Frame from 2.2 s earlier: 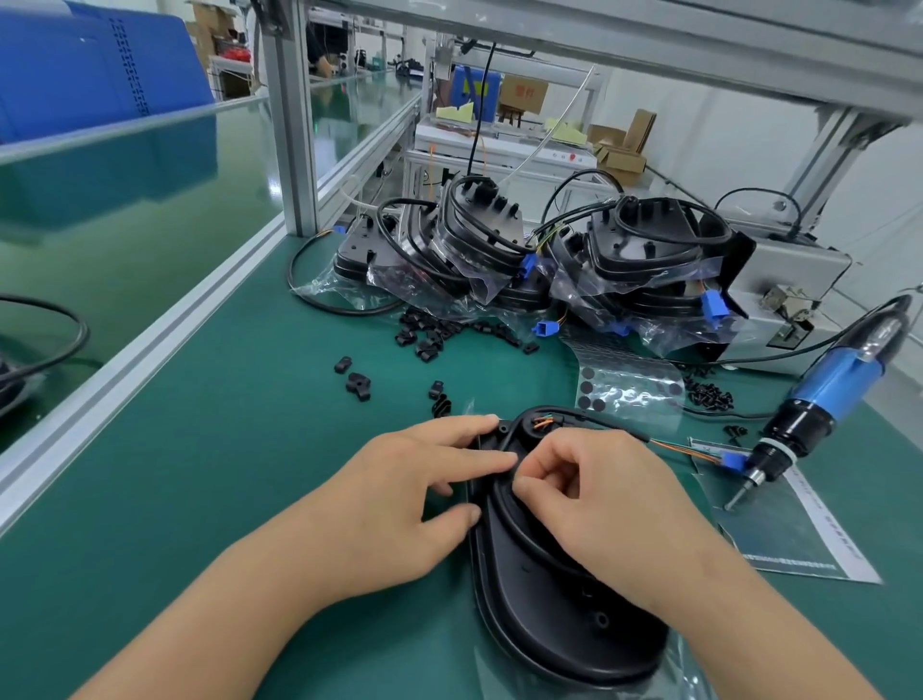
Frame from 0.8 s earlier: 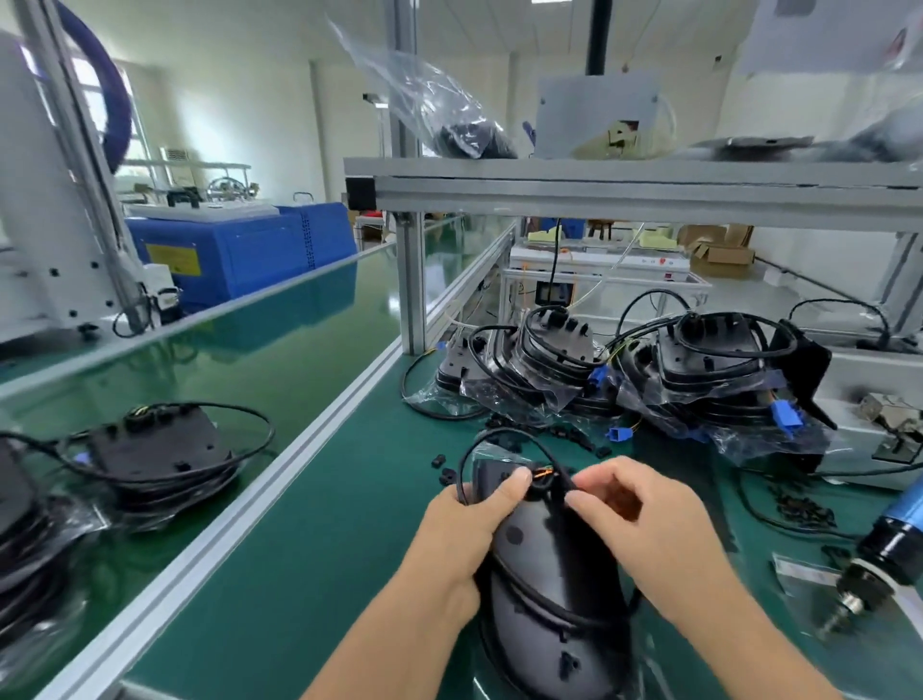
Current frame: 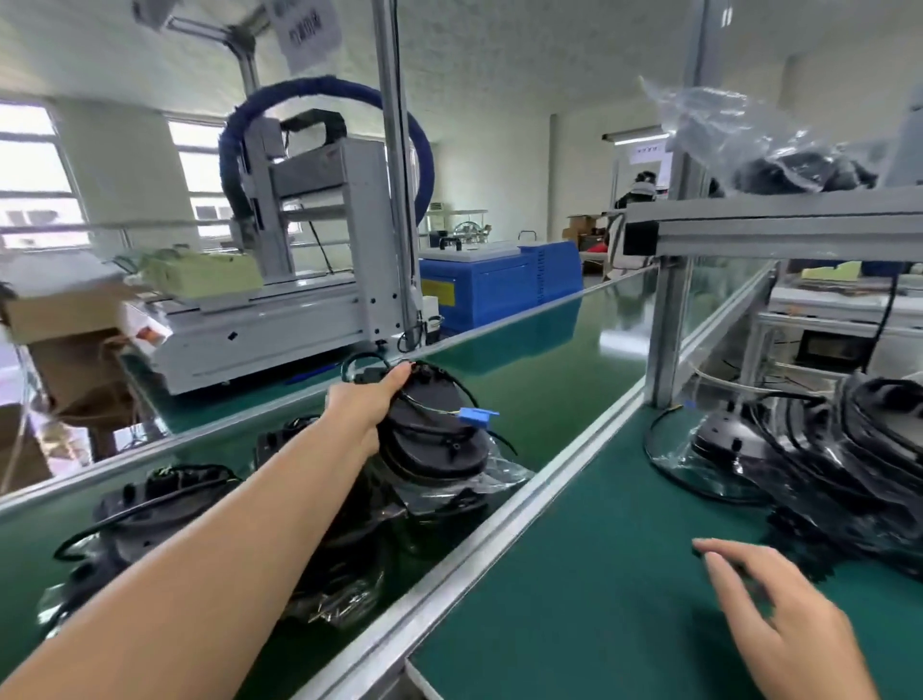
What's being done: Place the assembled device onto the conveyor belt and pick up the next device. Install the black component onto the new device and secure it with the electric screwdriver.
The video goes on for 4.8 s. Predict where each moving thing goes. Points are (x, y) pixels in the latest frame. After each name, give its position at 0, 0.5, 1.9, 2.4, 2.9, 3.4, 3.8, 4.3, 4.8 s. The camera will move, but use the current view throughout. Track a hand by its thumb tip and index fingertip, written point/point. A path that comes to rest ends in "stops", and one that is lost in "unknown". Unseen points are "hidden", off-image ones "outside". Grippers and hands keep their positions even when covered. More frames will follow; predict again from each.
black oval device with cable and blue connector: (430, 429) (429, 430) hidden (550, 482) (550, 482) (550, 482) hidden hidden hidden
black oval device with cable and blue connector: (894, 421) (894, 421) (915, 389) outside outside outside outside outside outside
left hand: (415, 358)/(385, 384) (414, 386)/(353, 396) (900, 395)/(872, 419) outside/(876, 561) (899, 553)/(880, 415) outside outside outside outside
right hand: (700, 569)/(682, 563) (648, 541)/(635, 541) outside outside outside outside outside outside outside

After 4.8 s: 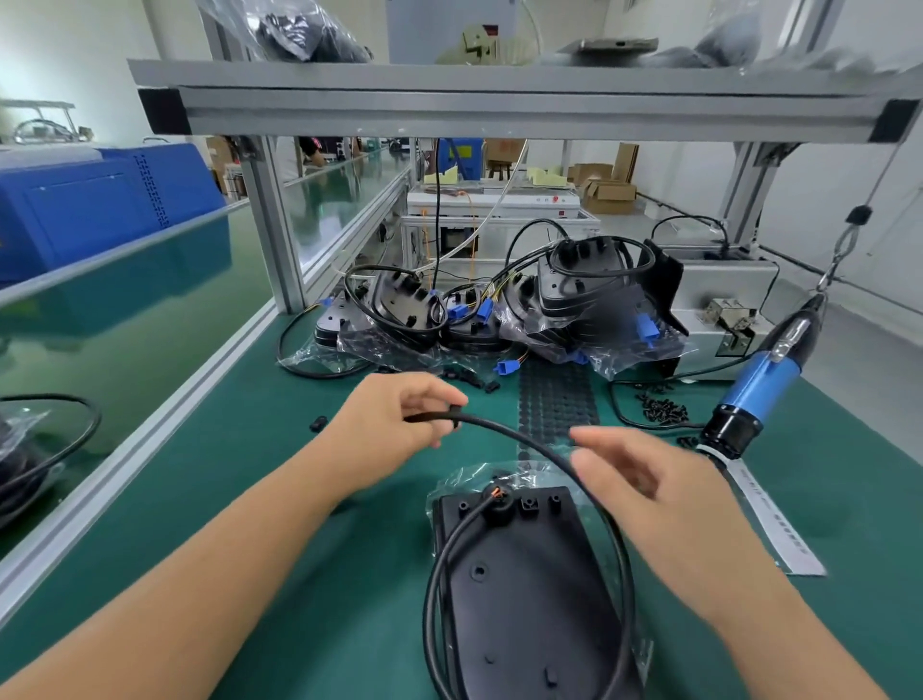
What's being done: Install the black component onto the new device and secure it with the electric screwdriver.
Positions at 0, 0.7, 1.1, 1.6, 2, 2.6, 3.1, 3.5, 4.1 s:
small black cable clamp: (454, 413) (438, 426) (429, 434) (466, 442) (508, 450) (518, 467) (530, 471) (535, 479) (536, 475)
left hand: (444, 428)/(462, 406) (413, 402)/(440, 388) (422, 446)/(437, 432) (463, 447)/(481, 427) (509, 448)/(511, 446) (517, 461)/(521, 458) (530, 468)/(531, 472) (527, 486)/(529, 478) (532, 471)/(527, 478)
right hand: (567, 455)/(561, 434) (580, 416)/(578, 415) (630, 430)/(616, 430) (440, 616)/(437, 563) (588, 483)/(557, 485) (570, 459)/(556, 464) (569, 448)/(563, 461) (570, 456)/(564, 463) (567, 478)/(562, 485)

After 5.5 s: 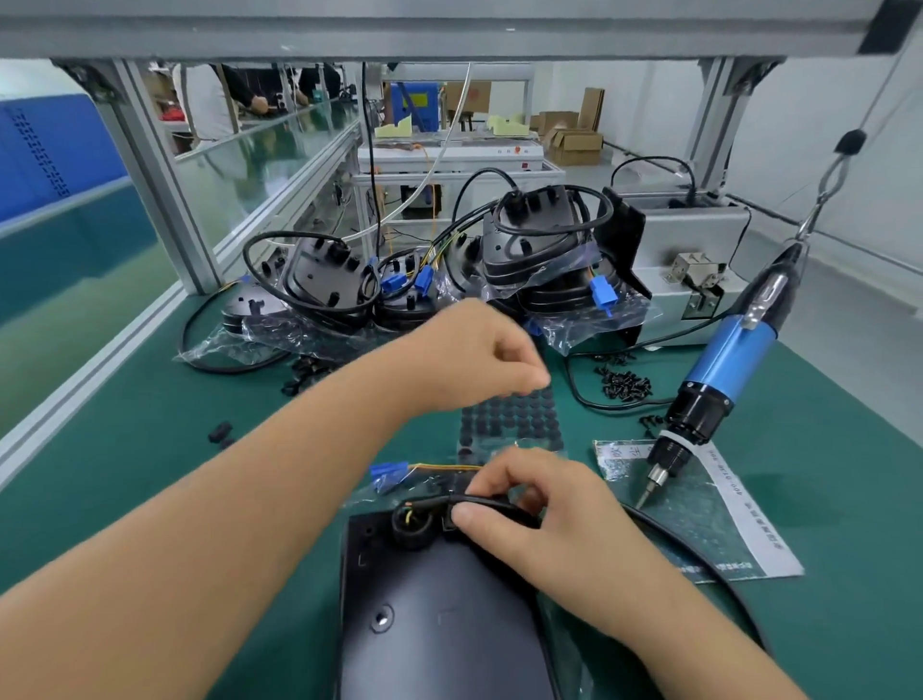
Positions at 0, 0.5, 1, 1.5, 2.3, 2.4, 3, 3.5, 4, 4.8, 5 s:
blue and black electric screwdriver: (731, 357) (731, 357) (731, 357) (727, 354) (823, 263) (821, 262) (821, 279) (792, 290) (777, 312) (672, 250) (649, 251)
small black screw: hidden hidden hidden (587, 412) (492, 376) (485, 380) (459, 400) (453, 406) (435, 410) (460, 475) (471, 491)
left hand: (549, 376)/(547, 386) (608, 383)/(595, 383) (576, 356)/(591, 367) (578, 418)/(587, 411) (488, 384)/(502, 368) (481, 386)/(494, 370) (458, 404)/(466, 383) (452, 415)/(457, 400) (430, 423)/(431, 403) (422, 548)/(449, 532) (434, 510)/(442, 512)
right hand: (450, 511)/(472, 514) (455, 512)/(485, 504) (720, 368)/(737, 396) (688, 355)/(676, 382) (740, 228)/(715, 238) (734, 232)/(710, 238) (737, 244)/(715, 251) (707, 258)/(683, 268) (708, 258)/(678, 275) (599, 241)/(595, 266) (577, 249)/(578, 269)

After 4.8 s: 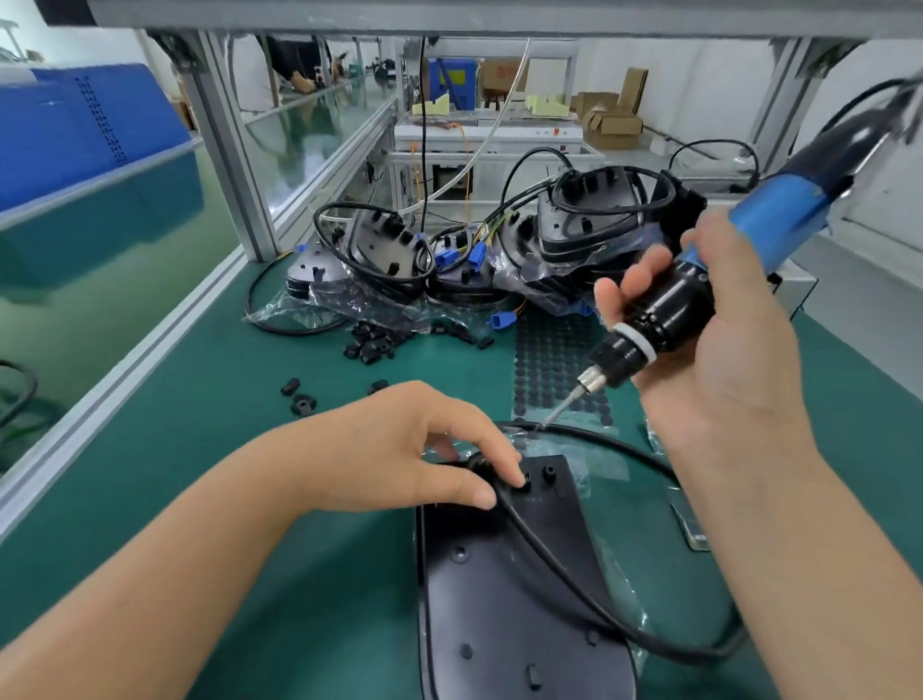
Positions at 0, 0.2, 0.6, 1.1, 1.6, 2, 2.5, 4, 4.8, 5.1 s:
black oval device with cable and blue connector: (516, 585) (516, 585) (516, 585) (516, 585) (516, 585) (516, 585) (516, 585) (516, 585) (424, 597) (356, 606)
blue and black electric screwdriver: (764, 227) (739, 227) (727, 206) (703, 238) (705, 239) (675, 256) (638, 259) (625, 273) (811, 236) (822, 294)
small black cable clamp: hidden hidden (524, 449) (525, 463) (530, 473) (528, 471) (528, 476) (529, 482) (439, 477) (381, 481)
small black screw: (535, 432) (545, 446) (540, 443) (528, 458) (531, 467) (527, 468) (524, 477) (526, 490) hidden hidden
left hand: (501, 493)/(525, 481) (510, 461)/(518, 463) (514, 447)/(503, 464) (515, 452)/(509, 462) (519, 459)/(500, 466) (520, 457)/(502, 465) (518, 460)/(502, 472) (518, 459)/(505, 479) (435, 460)/(427, 477) (383, 467)/(385, 459)
right hand: (692, 216)/(682, 241) (668, 223)/(664, 243) (647, 211)/(653, 226) (613, 251)/(636, 250) (605, 258)/(639, 241) (580, 275)/(614, 258) (724, 240)/(550, 278) (687, 231)/(524, 289) (910, 208)/(740, 254) (918, 254)/(783, 285)

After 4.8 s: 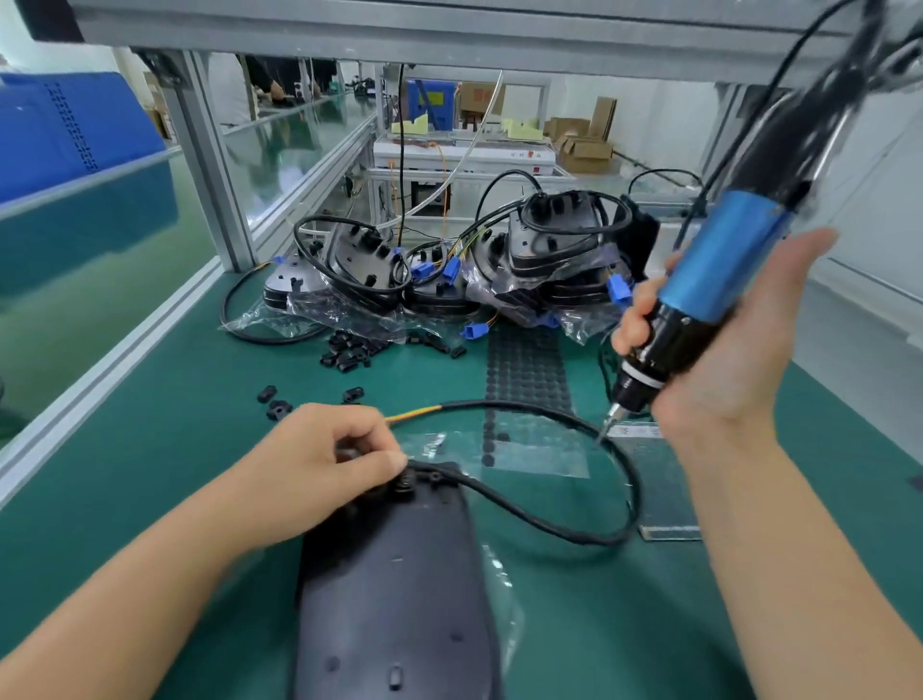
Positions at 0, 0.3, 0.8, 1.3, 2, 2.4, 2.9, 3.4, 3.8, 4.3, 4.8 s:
black oval device with cable and blue connector: (394, 585) (329, 592) (348, 594) stops
blue and black electric screwdriver: (724, 257) (738, 307) (722, 351) stops
small black cable clamp: (410, 473) (354, 477) hidden hidden hidden hidden hidden hidden hidden (350, 481) (350, 481)
clear sheet of black round stickers: (529, 393) (529, 393) (529, 393) (534, 390) (527, 378) (533, 373) (534, 378) (533, 379) (532, 378) (508, 392) (508, 392)
black round sticker: hidden hidden hidden hidden hidden (505, 375) (513, 380) (513, 379) (510, 381) (455, 406) (272, 556)
left hand: (406, 458)/(398, 474) (356, 463)/(359, 458) (496, 477)/(497, 409) (508, 440)/(499, 410) (507, 419)/(491, 389) (499, 388)/(509, 346) (499, 380)/(527, 321) (498, 377)/(529, 320) (493, 379)/(516, 320) (402, 363)/(423, 342) (278, 450)/(292, 431)
right hand: (799, 236)/(670, 272) (813, 274)/(714, 300) (740, 332)/(704, 381) (648, 333)/(645, 333) (507, 403)/(498, 400) (513, 380)/(509, 370) (517, 380)/(519, 376) (518, 378)/(521, 376) (519, 380)/(516, 380) (460, 404)/(454, 418) (261, 542)/(264, 574)

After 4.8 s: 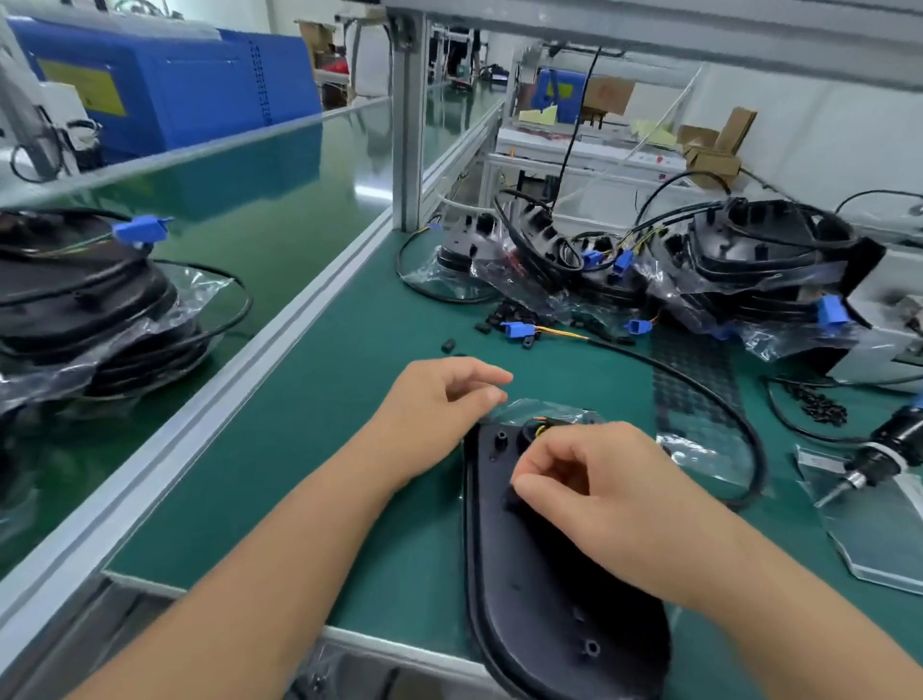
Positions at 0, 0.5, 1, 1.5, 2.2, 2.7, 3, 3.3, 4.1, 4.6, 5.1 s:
black oval device with cable and blue connector: (560, 566) (560, 566) (560, 566) (560, 566) (560, 566) (560, 566) (560, 566) (560, 566) (542, 543) (547, 541) (436, 449)
black round sticker: (515, 486) hidden hidden hidden (512, 501) (512, 501) (512, 501) (512, 501) (512, 501) (449, 460) (374, 411)
left hand: (496, 395)/(518, 380) (500, 398)/(521, 397) (499, 395)/(520, 400) (499, 394)/(521, 404) (512, 361)/(525, 364) (588, 292)/(594, 250) (499, 352)/(501, 359) (476, 382)/(460, 409) (529, 408)/(543, 405) (539, 506)/(495, 410) (365, 386)/(377, 355)
right hand: (515, 470)/(520, 500) (510, 483)/(521, 502) (509, 494)/(519, 506) (497, 487)/(534, 463) (730, 395)/(727, 395) (696, 283)/(691, 273) (651, 382)/(645, 359) (734, 429)/(694, 400) (620, 456)/(600, 401) (604, 467)/(588, 419) (459, 353)/(435, 285)

